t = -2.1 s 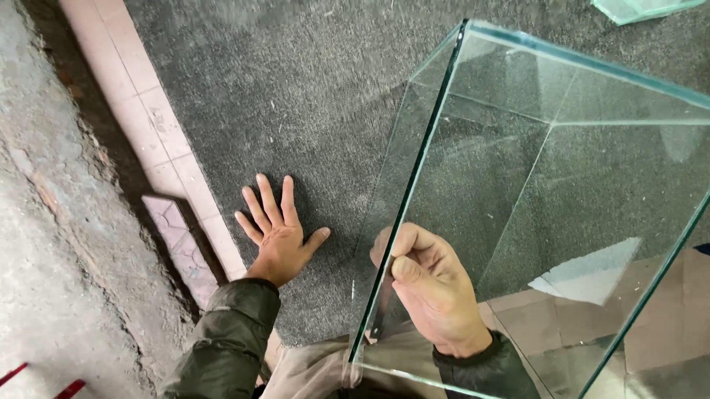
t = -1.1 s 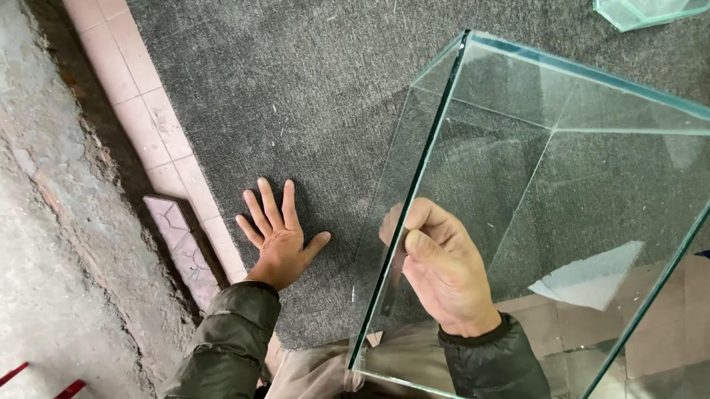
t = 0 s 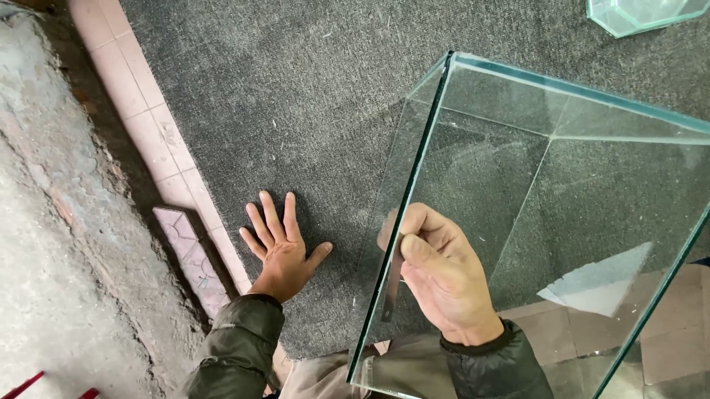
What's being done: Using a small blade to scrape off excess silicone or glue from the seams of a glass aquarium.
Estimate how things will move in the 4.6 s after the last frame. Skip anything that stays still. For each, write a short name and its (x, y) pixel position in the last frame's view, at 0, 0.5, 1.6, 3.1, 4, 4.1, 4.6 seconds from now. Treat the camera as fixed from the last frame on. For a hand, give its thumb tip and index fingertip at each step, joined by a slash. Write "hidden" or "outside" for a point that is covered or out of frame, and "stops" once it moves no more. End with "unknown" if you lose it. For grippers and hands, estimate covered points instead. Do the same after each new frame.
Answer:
small metal scraping blade: (393, 282) (392, 282) (395, 272) (399, 262) (403, 257) stops
right hand: (410, 239)/(406, 241) (409, 239)/(411, 248) (413, 226)/(413, 237) (416, 221)/(411, 226) (415, 218)/(412, 221) stops

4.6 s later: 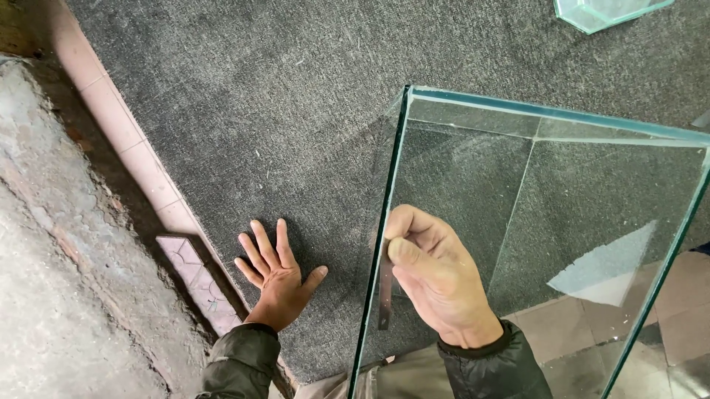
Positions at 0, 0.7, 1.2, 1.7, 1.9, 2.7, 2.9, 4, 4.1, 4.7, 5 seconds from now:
small metal scraping blade: (386, 286) (386, 283) (392, 281) (384, 283) (383, 280) (388, 278) (388, 279) (390, 266) (384, 261) (389, 269) (390, 272)
left hand: (325, 264)/(277, 222) (325, 266)/(277, 223) (325, 265)/(278, 223) (335, 204)/(269, 151) (337, 196)/(272, 139) stops
right hand: (394, 244)/(392, 247) (396, 239)/(393, 242) (397, 238)/(394, 240) (393, 238)/(390, 241) (391, 233)/(390, 239) (398, 234)/(395, 238) (396, 232)/(399, 244) (397, 223)/(395, 224) (397, 222)/(393, 222) (403, 224)/(400, 231) (398, 226)/(397, 236)

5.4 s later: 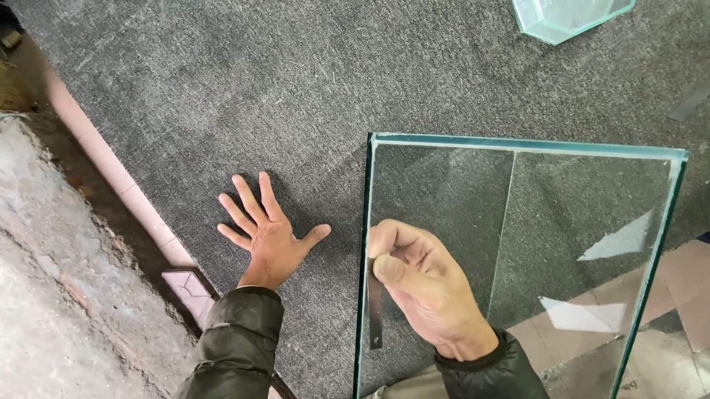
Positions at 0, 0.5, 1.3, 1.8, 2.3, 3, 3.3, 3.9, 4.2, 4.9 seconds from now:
small metal scraping blade: (375, 304) (372, 286) (392, 266) (374, 280) (373, 258) (375, 256) (374, 253) (377, 243) (374, 234) (374, 232)
right hand: (379, 259)/(377, 261) (382, 237)/(383, 242) (389, 224)/(389, 232) (383, 231)/(382, 233) (383, 212)/(381, 213) (382, 211)/(380, 209) (384, 209)/(382, 205) (385, 199)/(383, 197) (381, 192)/(380, 192) (381, 186)/(382, 187)

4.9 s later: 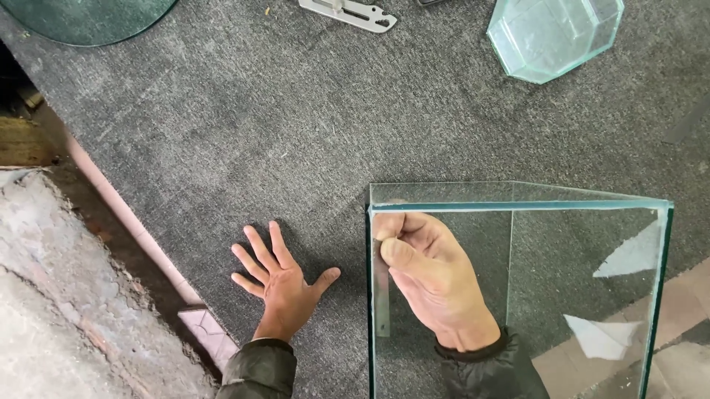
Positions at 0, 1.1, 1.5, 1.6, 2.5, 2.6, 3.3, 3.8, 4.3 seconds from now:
right hand: (385, 244)/(386, 244) (385, 244)/(386, 244) (385, 244)/(385, 245) (383, 246)/(384, 245) (379, 239)/(372, 236) (381, 240)/(370, 235) (387, 246)/(380, 240) (386, 241)/(378, 235) (380, 231)/(371, 227)

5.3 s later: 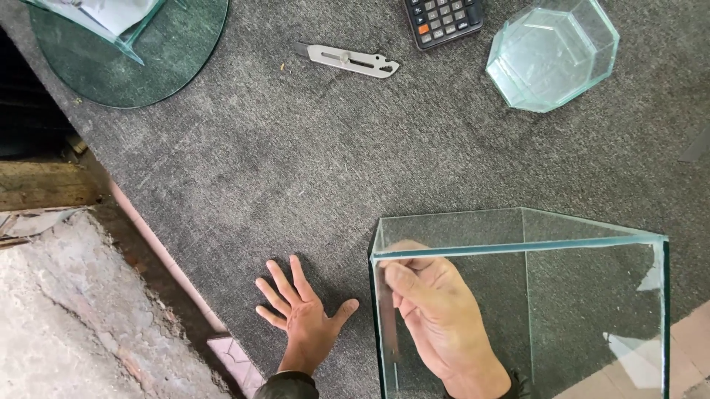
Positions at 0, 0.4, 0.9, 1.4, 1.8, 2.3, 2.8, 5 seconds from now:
small metal scraping blade: (388, 315) (387, 316) (387, 317) (390, 321) (395, 331) (413, 328) outside hidden
right hand: (387, 269)/(381, 265) (388, 270)/(379, 267) (389, 273)/(384, 273) (393, 277)/(387, 278) (398, 289)/(392, 299) (413, 281)/(409, 292) outside unknown

